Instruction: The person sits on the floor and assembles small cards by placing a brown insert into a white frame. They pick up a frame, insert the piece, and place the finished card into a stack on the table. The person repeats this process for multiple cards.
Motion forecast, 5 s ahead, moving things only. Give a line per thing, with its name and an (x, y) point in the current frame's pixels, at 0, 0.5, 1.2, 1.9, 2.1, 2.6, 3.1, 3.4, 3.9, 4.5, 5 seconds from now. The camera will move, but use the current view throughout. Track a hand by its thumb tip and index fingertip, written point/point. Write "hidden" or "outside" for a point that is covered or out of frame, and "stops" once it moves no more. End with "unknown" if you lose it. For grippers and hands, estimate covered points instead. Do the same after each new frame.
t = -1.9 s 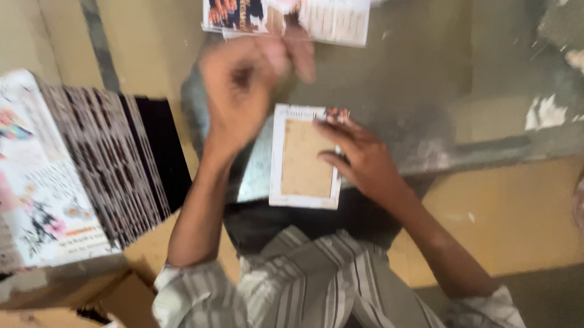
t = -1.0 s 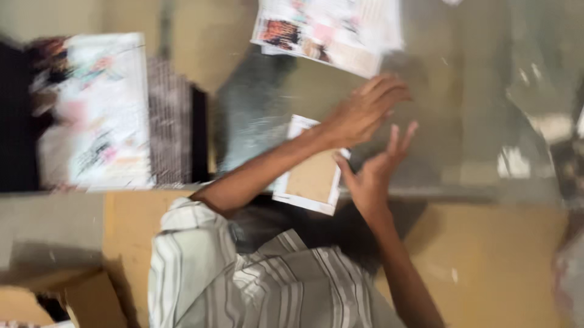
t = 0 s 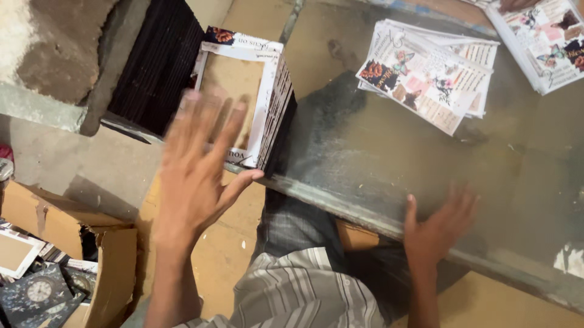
brown board with floral paper cover: (424, 80) (424, 80) (451, 79) (490, 80) (479, 80) (506, 130) (477, 43) outside (454, 78) (391, 198) (399, 180)
bunch of floral printed sheets: (433, 68) (433, 68) (433, 68) (433, 68) (476, 55) (442, 105) (470, 145) (472, 151) (450, 107) stops
left hand: (254, 158)/(228, 106) (368, 133)/(409, 100) (409, 112)/(449, 85) (444, 109)/(482, 90) (442, 116)/(479, 97) (449, 146)/(496, 130) (388, 71)/(389, 46) (340, 37)/(334, 52) (377, 98)/(372, 89) (361, 171)/(378, 166) (366, 162)/(392, 150)
right hand: (410, 199)/(454, 184) (422, 209)/(445, 198) (462, 171)/(497, 152) (470, 154)/(489, 143) (420, 117)/(438, 91) (470, 117)/(498, 98) (485, 151)/(499, 143) (492, 162)/(503, 158) (542, 71)/outside (434, 202)/(433, 186) (440, 177)/(433, 167)

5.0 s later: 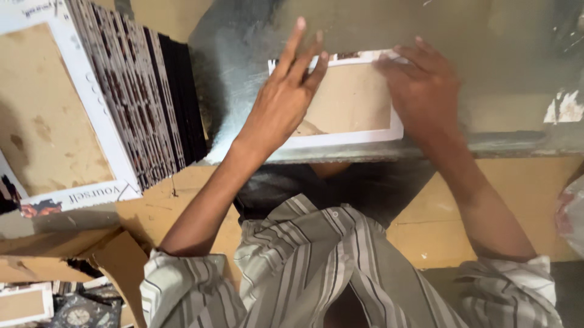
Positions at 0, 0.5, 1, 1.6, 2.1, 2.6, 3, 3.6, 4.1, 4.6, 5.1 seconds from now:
brown board with floral paper cover: (339, 98) (328, 112) (359, 76) (352, 145) (363, 113) (358, 108) (371, 97) (355, 135) (358, 137) (342, 145) (345, 129)
left hand: (298, 85)/(323, 57) (252, 106)/(260, 93) (338, 68)/(305, 83) (336, 145)/(374, 108) (336, 100)/(354, 71) (292, 92)/(288, 76) (351, 89)/(313, 100) (339, 72)/(353, 90) (347, 88)/(355, 86) (341, 118)/(363, 75) outside
right hand: (390, 69)/(379, 59) (343, 124)/(396, 66) (369, 112)/(462, 63) (368, 137)/(371, 112) (394, 107)/(389, 88) (399, 131)/(457, 85) (391, 128)/(478, 86) (406, 97)/(389, 100) (397, 90)/(389, 95) (373, 107)/(379, 92) (355, 132)/(368, 93)

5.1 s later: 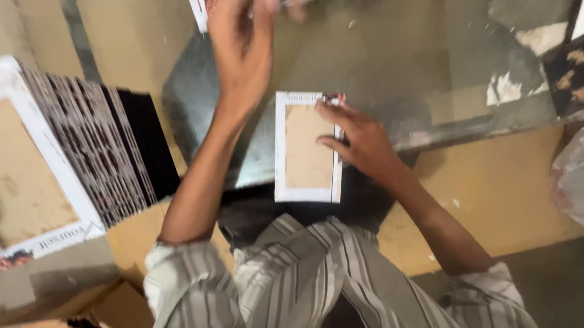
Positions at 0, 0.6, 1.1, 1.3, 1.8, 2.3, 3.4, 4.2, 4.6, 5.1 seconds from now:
brown board with floral paper cover: (309, 147) (295, 134) (309, 169) (324, 152) (329, 135) (323, 135) (321, 150) (312, 167) (316, 166) (317, 155)
left hand: (274, 20)/(285, 16) (376, 73)/(398, 47) (325, 113)/(309, 108) (325, 109)/(301, 84) (327, 120)/(304, 114) (298, 105)/(288, 111) (296, 111)/(306, 114) (302, 145)/(305, 119) (298, 144)/(311, 125) (339, 77)/(341, 56)
right hand: (319, 147)/(322, 111) (311, 126)/(394, 68) (322, 183)/(365, 111) (325, 181)/(374, 96) (326, 162)/(393, 96) (334, 151)/(411, 95) (358, 107)/(346, 112) (332, 133)/(337, 116) (324, 160)/(323, 121) (325, 151)/(331, 124)

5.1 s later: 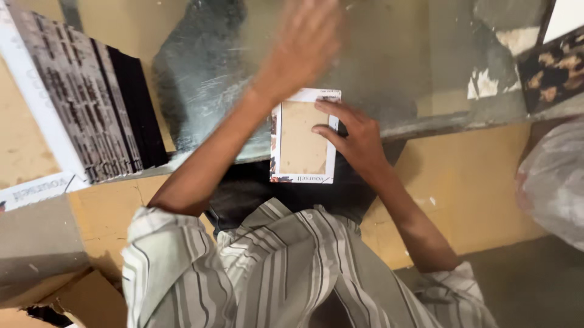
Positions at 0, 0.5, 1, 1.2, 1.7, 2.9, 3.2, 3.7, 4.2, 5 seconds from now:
brown board with floral paper cover: (305, 137) (290, 140) (296, 133) (208, 52) outside stops
brown board with floral paper cover: outside outside outside outside outside (305, 135) (307, 104) (300, 98) (295, 105) (309, 110)
left hand: (332, 56)/(336, 34) (364, 81)/(385, 57) (315, 107)/(304, 108) (118, 98)/(128, 76) (103, 153)/(79, 127) (294, 123)/(308, 100) (274, 95)/(296, 70) (270, 92)/(273, 55) (267, 103)/(270, 78) (280, 106)/(285, 97)
right hand: (314, 132)/(321, 104) (301, 126)/(371, 80) (299, 153)/(354, 88) (327, 111)/(394, 73) (319, 107)/(352, 67) (343, 130)/(340, 111) (335, 91)/(332, 64) (331, 93)/(325, 70) (309, 121)/(328, 69) (340, 139)/(337, 131)

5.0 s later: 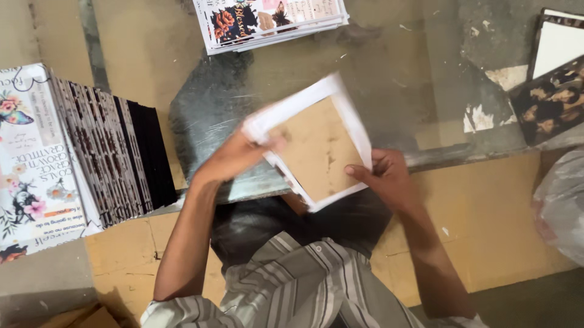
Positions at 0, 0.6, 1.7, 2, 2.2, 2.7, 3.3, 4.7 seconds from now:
brown board with floral paper cover: (317, 148) (332, 143) (343, 146) (330, 157) (337, 152) (335, 154) (330, 160) (325, 172)
left hand: (290, 142)/(294, 133) (310, 126)/(320, 113) (315, 139)/(298, 147) (310, 115)/(323, 134) (307, 114)/(322, 128) (313, 115)/(321, 124) (295, 123)/(303, 115) (341, 66)/(348, 50)
right hand: (348, 170)/(344, 161) (354, 133)/(349, 119) (349, 164)/(418, 123) (362, 140)/(354, 138) (379, 119)/(363, 128) (368, 124)/(359, 127) (358, 127)/(353, 116) (329, 156)/(379, 109)

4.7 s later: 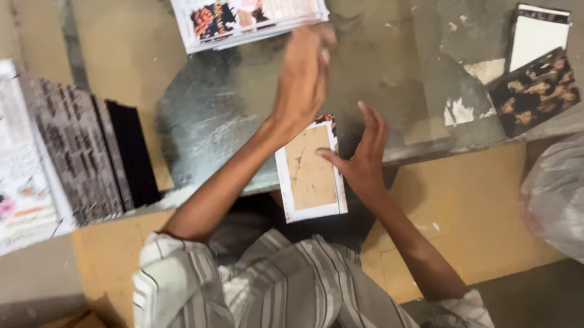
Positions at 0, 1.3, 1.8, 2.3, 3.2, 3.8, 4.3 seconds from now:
brown board with floral paper cover: (310, 169) (334, 131) (346, 144) (319, 152) (294, 169) (295, 176) (289, 178)
left hand: (325, 63)/(331, 47) (315, 90)/(306, 110) (309, 136)/(315, 130) (296, 112)/(305, 113) (286, 155)/(291, 135) (329, 117)/(325, 100) (354, 112)/(362, 86)
right hand: (317, 153)/(364, 105) (328, 172)/(379, 98) (350, 140)/(356, 124) (364, 112)/(351, 121) (314, 158)/(324, 110) (308, 167)/(317, 137) (300, 163)/(362, 120)

